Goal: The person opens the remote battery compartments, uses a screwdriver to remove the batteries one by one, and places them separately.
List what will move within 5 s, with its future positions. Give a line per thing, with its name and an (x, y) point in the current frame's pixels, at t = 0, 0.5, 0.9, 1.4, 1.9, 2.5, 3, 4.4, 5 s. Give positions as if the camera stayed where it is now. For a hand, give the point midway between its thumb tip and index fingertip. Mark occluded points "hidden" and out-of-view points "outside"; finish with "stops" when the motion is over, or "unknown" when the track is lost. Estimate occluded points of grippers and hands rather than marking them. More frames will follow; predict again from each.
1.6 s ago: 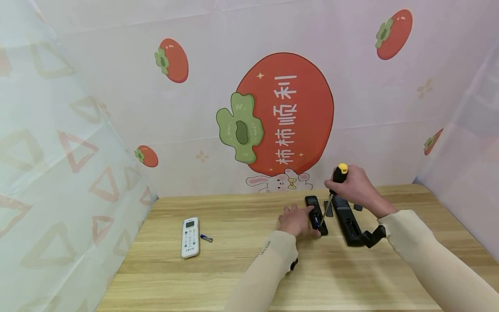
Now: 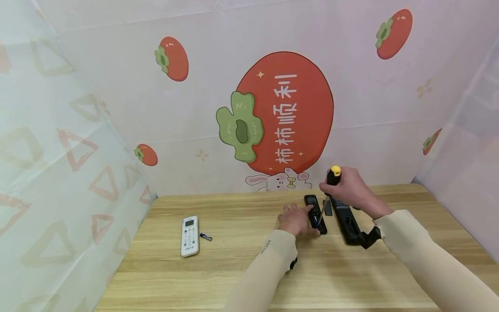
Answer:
screwdriver with black and yellow handle: (329, 192) (326, 194) (319, 190) (310, 193) (320, 200) (338, 199) (337, 193) (328, 198) (328, 195)
right hand: (323, 188) (319, 190) (311, 184) (300, 191) (312, 202) (332, 196) (332, 187) (320, 197) (318, 194)

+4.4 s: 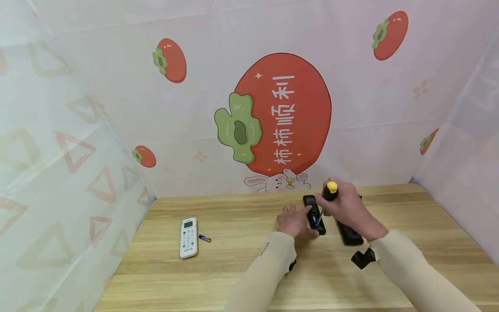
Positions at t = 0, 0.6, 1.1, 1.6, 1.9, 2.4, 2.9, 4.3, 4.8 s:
screwdriver with black and yellow handle: (327, 198) (327, 195) (330, 196) (333, 206) (334, 203) (331, 198) (329, 211) (341, 196) (330, 188)
right hand: (318, 198) (317, 195) (323, 195) (323, 208) (326, 202) (323, 199) (318, 215) (334, 196) (324, 186)

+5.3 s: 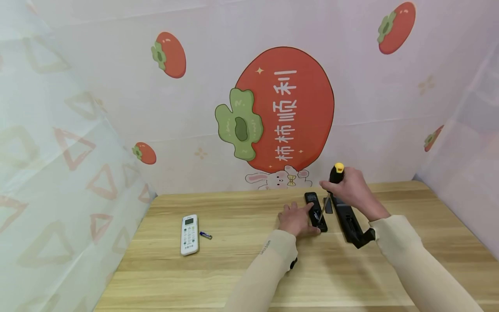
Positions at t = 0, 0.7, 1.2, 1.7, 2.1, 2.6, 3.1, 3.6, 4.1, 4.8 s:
screwdriver with black and yellow handle: (331, 188) (333, 190) (333, 190) (335, 189) (335, 190) (344, 195) (347, 193) (348, 190) (345, 189) (333, 182)
right hand: (326, 187) (326, 189) (329, 188) (331, 186) (329, 189) (337, 195) (341, 190) (344, 185) (341, 183) (327, 179)

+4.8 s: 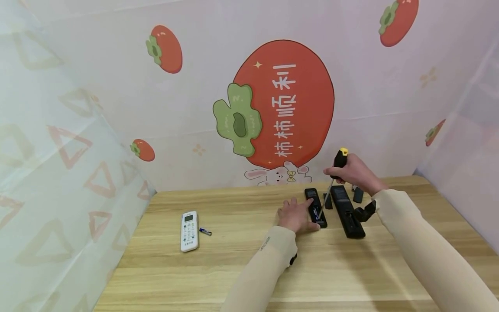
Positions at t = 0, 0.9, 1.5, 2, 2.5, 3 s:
screwdriver with black and yellow handle: (333, 179) (327, 185) (330, 195) (334, 200) (337, 200) (346, 195)
right hand: (327, 175) (320, 183) (322, 193) (325, 200) (327, 203) (336, 194)

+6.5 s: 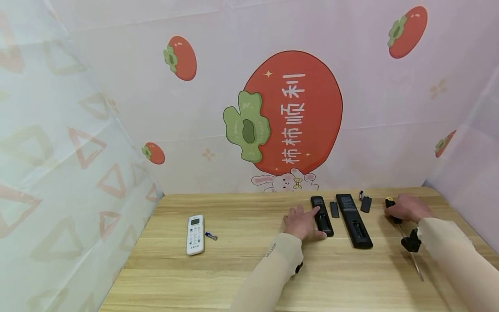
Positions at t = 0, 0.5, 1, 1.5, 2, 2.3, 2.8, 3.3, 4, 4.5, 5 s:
white remote control: (196, 235) (196, 235) (196, 235) (196, 235) (196, 235) (196, 235) (198, 235) (198, 235) (214, 226) (251, 224) (268, 225)
left hand: (321, 222) (321, 222) (321, 223) (316, 218) (266, 211) (229, 208) (194, 220) (196, 225) (215, 213) (253, 209) (271, 208)

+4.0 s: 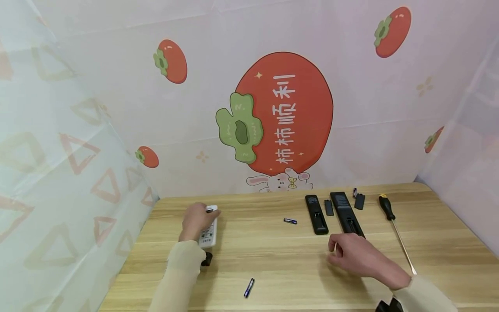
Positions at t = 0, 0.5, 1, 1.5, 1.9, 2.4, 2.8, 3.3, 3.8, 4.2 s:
white remote control: (209, 228) (245, 224) (262, 225) (270, 228) (277, 231) (276, 235) (280, 236) (280, 239) stops
left hand: (210, 215) (248, 209) (266, 208) (272, 210) (272, 214) (265, 222) (263, 236) (265, 238) (270, 244) (271, 252)
right hand: (325, 258) (308, 256) (291, 247) (289, 246) (291, 246) (296, 245) (298, 244) (297, 246) stops

